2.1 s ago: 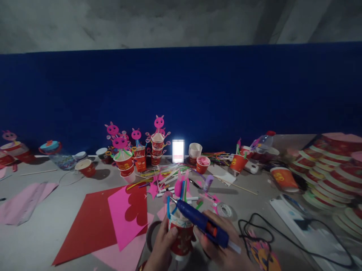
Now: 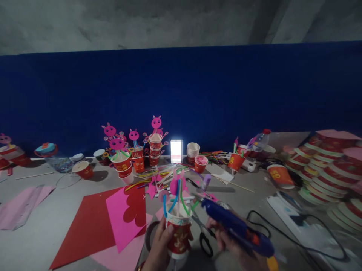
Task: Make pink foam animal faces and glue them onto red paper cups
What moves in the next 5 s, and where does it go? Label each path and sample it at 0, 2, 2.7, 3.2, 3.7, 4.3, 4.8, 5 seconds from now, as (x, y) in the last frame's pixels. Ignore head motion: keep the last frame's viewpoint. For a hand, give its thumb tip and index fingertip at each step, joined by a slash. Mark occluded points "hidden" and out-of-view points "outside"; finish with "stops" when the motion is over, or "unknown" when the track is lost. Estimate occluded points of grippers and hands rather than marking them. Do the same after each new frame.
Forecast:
blue hot glue gun: (233, 224) (230, 193) stops
red paper cup with pink animal face and straw arms: (179, 233) (172, 199) (178, 202) (179, 202) (180, 203) (180, 208) (182, 206) (182, 205)
left hand: (172, 224)/(181, 223) (170, 208)/(162, 186) unknown
right hand: (219, 226)/(213, 220) (185, 219)/(184, 198) (180, 208)/(178, 196) (181, 207)/(180, 195) (182, 208)/(181, 195) (181, 214)/(182, 194) stops

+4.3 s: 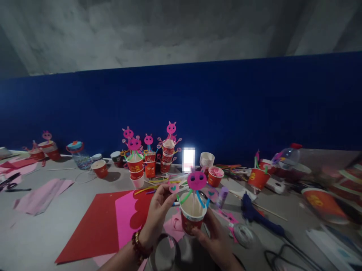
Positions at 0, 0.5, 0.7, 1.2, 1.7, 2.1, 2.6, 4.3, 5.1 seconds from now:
red paper cup with pink animal face and straw arms: (192, 218) (195, 216) (196, 215) (196, 214) (196, 214) (198, 212) (196, 214) (194, 210) (196, 211)
left hand: (176, 191)/(174, 189) (177, 188)/(175, 188) (175, 183)/(174, 185) (177, 183)/(175, 186) (169, 177)/(171, 183) (174, 178)/(175, 181) (186, 187)/(186, 184) unknown

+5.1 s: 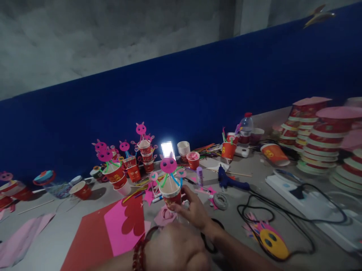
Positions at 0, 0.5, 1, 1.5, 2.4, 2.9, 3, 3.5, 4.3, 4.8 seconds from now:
red paper cup with pink animal face and straw arms: (173, 196) (176, 191) (170, 181) (169, 181) (171, 180) (166, 190) (165, 197) (160, 203) stops
left hand: (205, 259)/(195, 261) (166, 204)/(162, 185) (176, 188)/(174, 178) (176, 188)/(173, 181) (177, 184)/(177, 181) (171, 199)/(169, 186) (167, 203)/(167, 187) (156, 207)/(158, 186) (157, 204)/(160, 185) (156, 203)/(160, 187)
right hand: (172, 205)/(174, 194) (177, 197)/(176, 187) (178, 196)/(176, 190) (172, 202)/(173, 208) (175, 198)/(176, 203) (173, 205)/(173, 209) (172, 207)/(172, 211) (168, 215)/(165, 210) (169, 213)/(166, 207) (168, 214)/(163, 208)

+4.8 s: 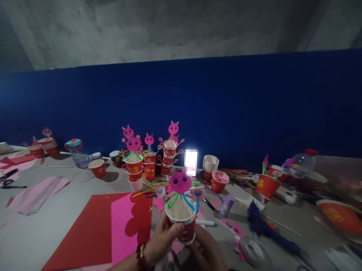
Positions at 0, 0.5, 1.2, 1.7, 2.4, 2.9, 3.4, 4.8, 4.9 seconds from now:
red paper cup with pink animal face and straw arms: (182, 223) (181, 220) (180, 212) (181, 214) (183, 208) (186, 214) (187, 209) (187, 204) (188, 203)
left hand: (179, 224)/(183, 202) (179, 220)/(182, 199) (190, 228)/(186, 212) (190, 231)/(188, 216) (191, 228)/(190, 216) (192, 229)/(190, 215) stops
right hand: (185, 241)/(180, 228) (185, 240)/(180, 229) (187, 236)/(180, 232) (186, 237)/(178, 226) (187, 231)/(181, 227) (188, 236)/(181, 225) (190, 236)/(183, 226) (191, 237)/(189, 235) (190, 237)/(189, 235)

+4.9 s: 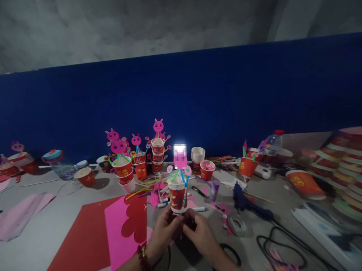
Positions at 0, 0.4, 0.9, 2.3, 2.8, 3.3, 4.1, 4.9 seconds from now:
red paper cup with pink animal face and straw arms: (178, 196) (173, 200) (178, 197) (179, 202) stops
left hand: (184, 217)/(183, 205) (181, 217)/(182, 209) (182, 217)/(184, 208) (181, 216)/(184, 212) (180, 215)/(183, 208) (181, 219)/(181, 213) (180, 220)/(182, 211) (180, 216)/(182, 209)
right hand: (183, 226)/(181, 224) (183, 224)/(185, 226) (183, 223)/(182, 226) (182, 225)/(180, 223) (182, 227)/(176, 219) (180, 228)/(175, 219) (180, 225)/(174, 219) (179, 225)/(174, 224)

